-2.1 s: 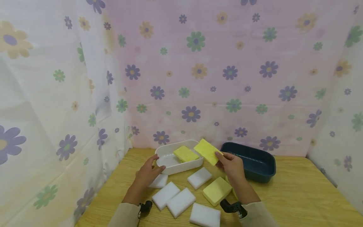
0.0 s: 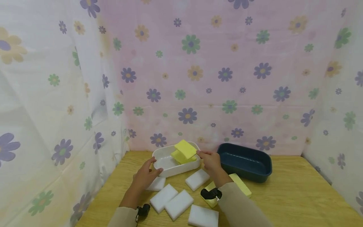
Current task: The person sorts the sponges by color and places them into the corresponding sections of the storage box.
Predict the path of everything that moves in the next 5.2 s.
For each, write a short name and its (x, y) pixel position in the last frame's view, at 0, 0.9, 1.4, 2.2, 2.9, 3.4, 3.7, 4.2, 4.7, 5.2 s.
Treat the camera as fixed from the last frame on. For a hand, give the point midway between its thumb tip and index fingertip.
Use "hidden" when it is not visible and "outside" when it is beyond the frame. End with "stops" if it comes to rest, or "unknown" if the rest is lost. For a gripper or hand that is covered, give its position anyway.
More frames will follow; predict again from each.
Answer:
yellow sponge: (185, 149) (184, 153) (182, 154) (175, 157) stops
right hand: (194, 151) (193, 155) (190, 157) (181, 161) (184, 161) (193, 160) (197, 165) (223, 175) (236, 186) (238, 189)

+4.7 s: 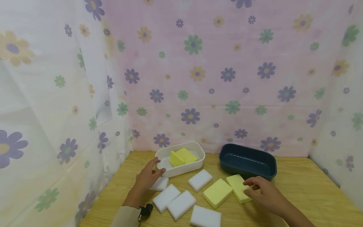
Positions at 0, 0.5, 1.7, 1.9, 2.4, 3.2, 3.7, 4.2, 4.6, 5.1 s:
yellow sponge: (239, 188) (241, 188) (239, 187) (239, 187) (242, 188) (243, 186) (238, 180) (237, 176) (237, 178) (237, 170)
right hand: (239, 188) (241, 190) (241, 195) (241, 194) (243, 195) (245, 190) (237, 179) (237, 178) (237, 179) (237, 171)

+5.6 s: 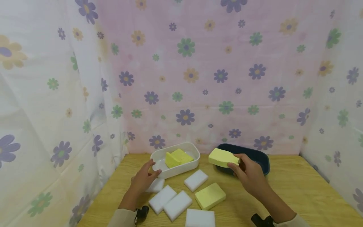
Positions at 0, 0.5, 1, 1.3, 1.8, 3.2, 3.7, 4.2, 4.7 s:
yellow sponge: (224, 158) (211, 153) (202, 149) (199, 147) (193, 150) (187, 154) stops
right hand: (226, 159) (213, 154) (202, 150) (198, 148) (193, 148) (191, 156) (197, 160) (203, 166) (210, 173)

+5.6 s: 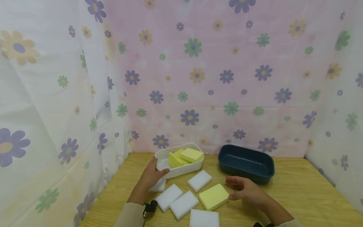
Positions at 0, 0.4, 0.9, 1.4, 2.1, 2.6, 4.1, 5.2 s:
yellow sponge: (214, 197) (214, 197) (214, 197) (214, 197) (214, 199) (215, 196) (203, 169) (189, 155)
right hand: (224, 186) (225, 188) (223, 192) (222, 193) (218, 196) (219, 194) (208, 170) (193, 157)

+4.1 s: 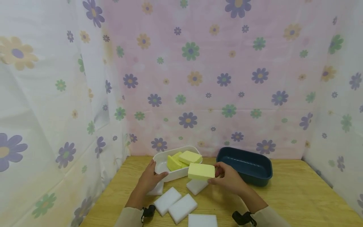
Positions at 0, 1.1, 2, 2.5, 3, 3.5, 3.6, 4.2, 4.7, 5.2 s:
yellow sponge: (201, 172) (188, 158) (177, 157) (175, 159) (174, 161) (170, 163) stops
right hand: (206, 173) (191, 160) (181, 159) (177, 161) (177, 163) (175, 166) (175, 166) (174, 165) (176, 164) (182, 162)

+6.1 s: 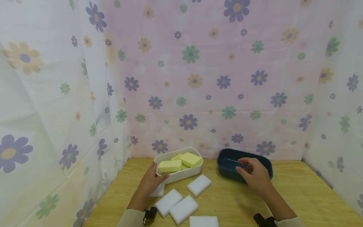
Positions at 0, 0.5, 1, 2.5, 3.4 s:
left hand: (159, 168) (159, 167) (158, 168) (145, 190) (148, 191)
right hand: (233, 164) (258, 162) (257, 167) stops

